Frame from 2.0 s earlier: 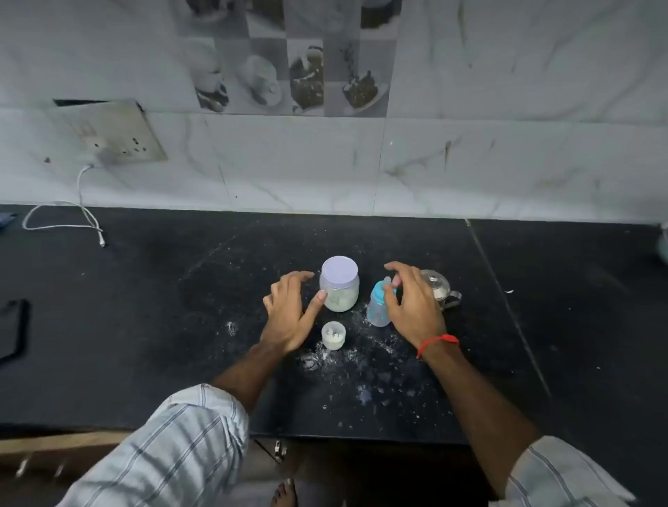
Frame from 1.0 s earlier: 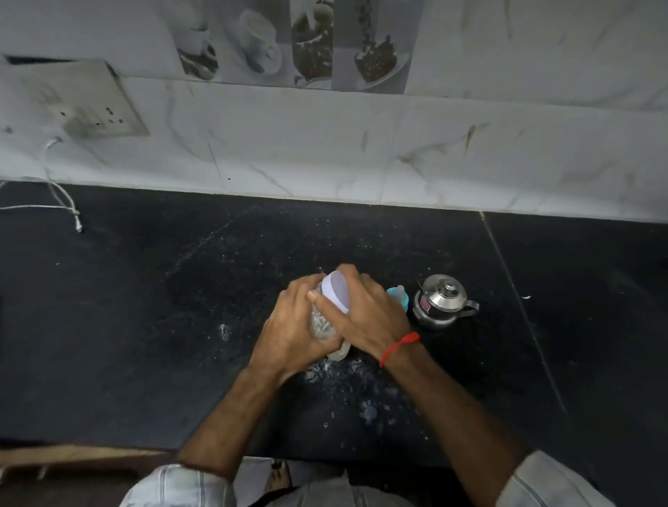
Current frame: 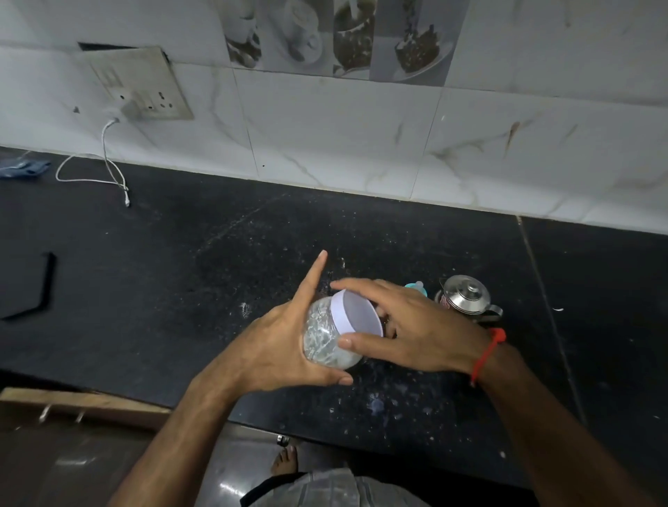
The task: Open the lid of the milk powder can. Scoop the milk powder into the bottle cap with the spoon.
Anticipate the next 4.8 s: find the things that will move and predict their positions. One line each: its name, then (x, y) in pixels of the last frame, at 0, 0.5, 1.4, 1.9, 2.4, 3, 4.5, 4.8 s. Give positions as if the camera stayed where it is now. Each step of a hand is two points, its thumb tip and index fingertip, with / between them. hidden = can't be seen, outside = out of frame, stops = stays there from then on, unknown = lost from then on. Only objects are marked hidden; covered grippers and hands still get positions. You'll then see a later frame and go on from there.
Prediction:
clear milk powder jar: (325, 336) (293, 328) (336, 343) (319, 333) (323, 331) (333, 346) (324, 341) (315, 328)
lavender jar lid: (357, 317) (372, 373) (366, 379) stops
pale green measuring spoon: hidden (293, 324) hidden hidden (351, 327) (358, 366) hidden (348, 319)
left hand: (351, 383)/(320, 248) (309, 373)/(292, 281) (344, 397)/(350, 293) (325, 395)/(337, 289) (326, 384)/(332, 286) (339, 394)/(350, 303) (340, 383)/(336, 298) (332, 376)/(313, 285)
right hand: (341, 345)/(330, 277) (364, 399)/(383, 370) (343, 357)/(367, 368) (364, 333)/(350, 329) (372, 325)/(360, 317) (356, 368)/(372, 391) (342, 349)/(354, 367) (372, 312)/(366, 332)

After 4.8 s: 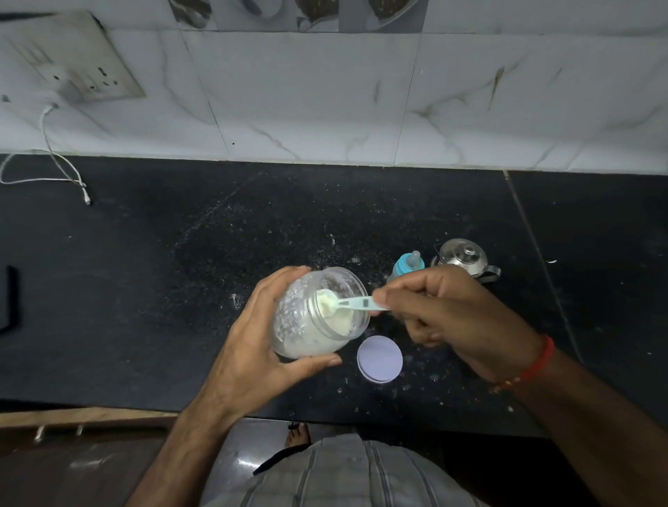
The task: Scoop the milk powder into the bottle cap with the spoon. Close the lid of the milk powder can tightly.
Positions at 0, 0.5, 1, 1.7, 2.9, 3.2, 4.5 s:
clear milk powder jar: (314, 316) (320, 321) (297, 313) (273, 310) (285, 313) (292, 314) (305, 325)
lavender jar lid: (380, 359) (380, 359) (380, 359) (380, 359) (380, 359) (380, 359) (373, 309)
pale green measuring spoon: (350, 303) (358, 305) (357, 294) (359, 313) (362, 314) (360, 290) (316, 322)
left hand: (339, 364)/(307, 270) (344, 368)/(312, 277) (321, 349)/(284, 279) (298, 341)/(258, 280) (307, 347)/(270, 278) (312, 347)/(276, 282) (324, 361)/(294, 291)
right hand: (375, 293)/(371, 314) (384, 299)/(383, 318) (385, 298)/(383, 315) (376, 326)/(373, 319) (381, 324)/(376, 315) (388, 297)/(378, 305) (353, 334)/(376, 289)

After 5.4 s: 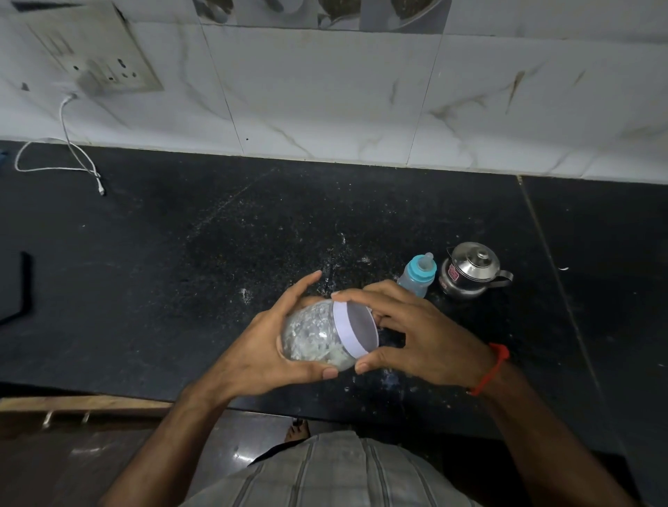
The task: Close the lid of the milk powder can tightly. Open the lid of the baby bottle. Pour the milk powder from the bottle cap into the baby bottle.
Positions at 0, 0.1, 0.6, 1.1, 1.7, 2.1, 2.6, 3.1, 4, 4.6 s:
clear milk powder jar: (315, 335) (314, 335) (318, 324) (303, 298) (307, 290) stops
lavender jar lid: (356, 328) (357, 323) (358, 313) (313, 272) (301, 269) stops
clear printed baby bottle: (412, 284) (412, 284) hidden hidden (410, 286) (389, 289) (399, 353) (371, 326) (292, 310) (301, 322)
turquoise bottle lid with nipple: (422, 268) (422, 268) (422, 268) (422, 268) (422, 267) (422, 276) (435, 321) (403, 308) (375, 348) (375, 348)
left hand: (330, 377)/(322, 274) (332, 377)/(324, 274) (343, 367)/(324, 264) (327, 326)/(285, 244) (334, 314)/(267, 260) (412, 323)/(385, 265) (418, 373)/(430, 359) (386, 352)/(378, 319) (314, 318)/(300, 294) (325, 331)/(307, 298)
right hand: (355, 370)/(337, 293) (343, 351)/(345, 295) (356, 345)/(341, 278) (378, 265)/(378, 282) (408, 275)/(425, 256) (399, 271)/(424, 273) (403, 321)/(415, 306) (399, 333)/(381, 289) (376, 360)/(380, 306) (357, 326)/(367, 300)

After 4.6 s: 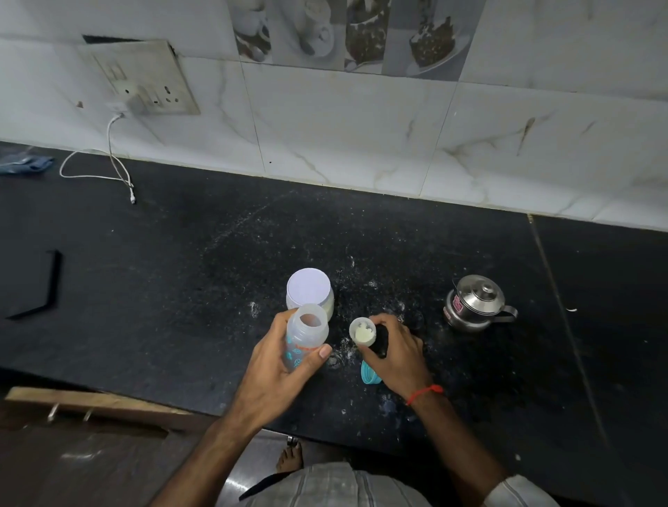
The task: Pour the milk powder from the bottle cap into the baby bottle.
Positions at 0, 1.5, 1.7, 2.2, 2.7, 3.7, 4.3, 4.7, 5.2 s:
small translucent bottle cap: (362, 331) (378, 325) (384, 304) (397, 288) (413, 284) (437, 264) (436, 268) (434, 270) (445, 269)
clear printed baby bottle: (305, 337) (328, 343) (334, 335) (364, 320) (387, 319) (404, 305) stops
left hand: (326, 348)/(313, 315) (349, 359)/(335, 321) (355, 352)/(340, 316) (387, 339)/(375, 303) (415, 334)/(399, 296) (430, 320)/(412, 277) (438, 321)/(420, 279) (436, 324)/(418, 281) (435, 326)/(416, 283)
right hand: (359, 349)/(370, 324) (370, 343)/(380, 313) (378, 321)/(388, 287) (401, 302)/(381, 273) (421, 313)/(388, 271) (436, 287)/(419, 251) (437, 289)/(414, 260) (436, 295)/(413, 263) (442, 292)/(429, 258)

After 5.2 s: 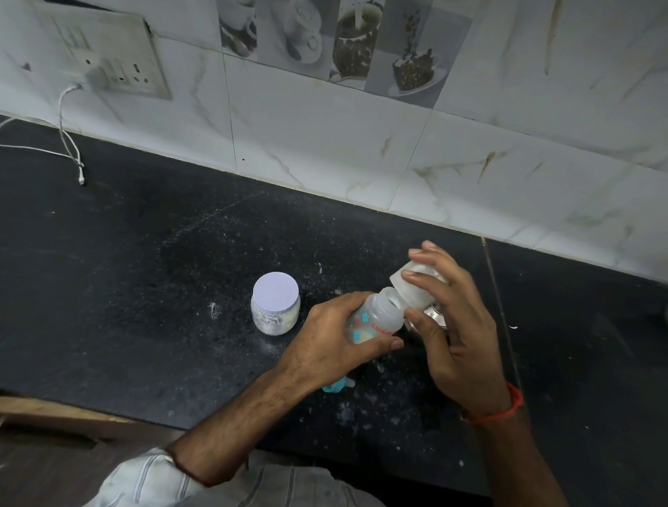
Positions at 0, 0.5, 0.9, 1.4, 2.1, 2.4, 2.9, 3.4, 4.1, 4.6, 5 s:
small translucent bottle cap: (417, 284) (420, 285) (407, 293) (411, 298) (404, 324) (376, 328) (360, 317) (360, 323) (363, 328) (364, 327) (378, 320)
clear printed baby bottle: (374, 319) (374, 319) (369, 324) (367, 322) (325, 322) (309, 333) (303, 336) (311, 337) stops
left hand: (400, 338)/(385, 294) (397, 341)/(382, 298) (396, 344)/(381, 303) (394, 344)/(379, 301) (349, 343)/(336, 303) (332, 355)/(322, 313) (325, 358)/(314, 313) (332, 361)/(322, 318) (333, 365)/(324, 320) (331, 363)/(322, 317) (336, 361)/(325, 319)
right hand: (411, 305)/(402, 273) (409, 308)/(400, 278) (397, 316)/(387, 287) (406, 314)/(390, 291) (381, 340)/(404, 306) (358, 339)/(377, 309) (347, 328)/(355, 306) (347, 332)/(355, 312) (346, 338)/(353, 311) (345, 338)/(357, 314) (350, 327)/(374, 300)

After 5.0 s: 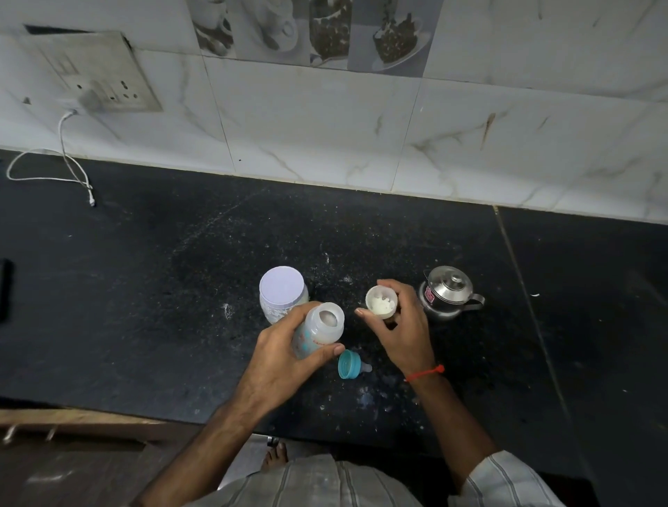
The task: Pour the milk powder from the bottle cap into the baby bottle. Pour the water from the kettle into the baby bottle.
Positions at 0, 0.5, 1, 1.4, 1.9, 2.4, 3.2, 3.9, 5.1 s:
small translucent bottle cap: (381, 302) (380, 290) (386, 283) (384, 283) (392, 285) (356, 312) stops
clear printed baby bottle: (319, 329) (352, 320) (367, 316) (365, 316) (349, 314) (302, 319) (379, 310) (407, 326) (416, 344)
small steel kettle: (447, 292) (447, 292) (447, 292) (447, 292) (447, 292) (447, 292) (490, 288) hidden hidden
left hand: (344, 347)/(329, 307) (373, 339)/(357, 296) (388, 335)/(373, 292) (387, 335)/(370, 289) (370, 332)/(356, 291) (325, 333)/(308, 301) (400, 329)/(384, 289) (429, 345)/(414, 308) (438, 365)/(424, 318)
right hand: (358, 312)/(379, 283) (394, 293)/(367, 273) (394, 286)/(369, 274) (389, 286)/(366, 271) (375, 306)/(390, 271) (348, 332)/(357, 296) (467, 296)/(467, 304) (537, 281)/(536, 280) (484, 302)/(492, 302)

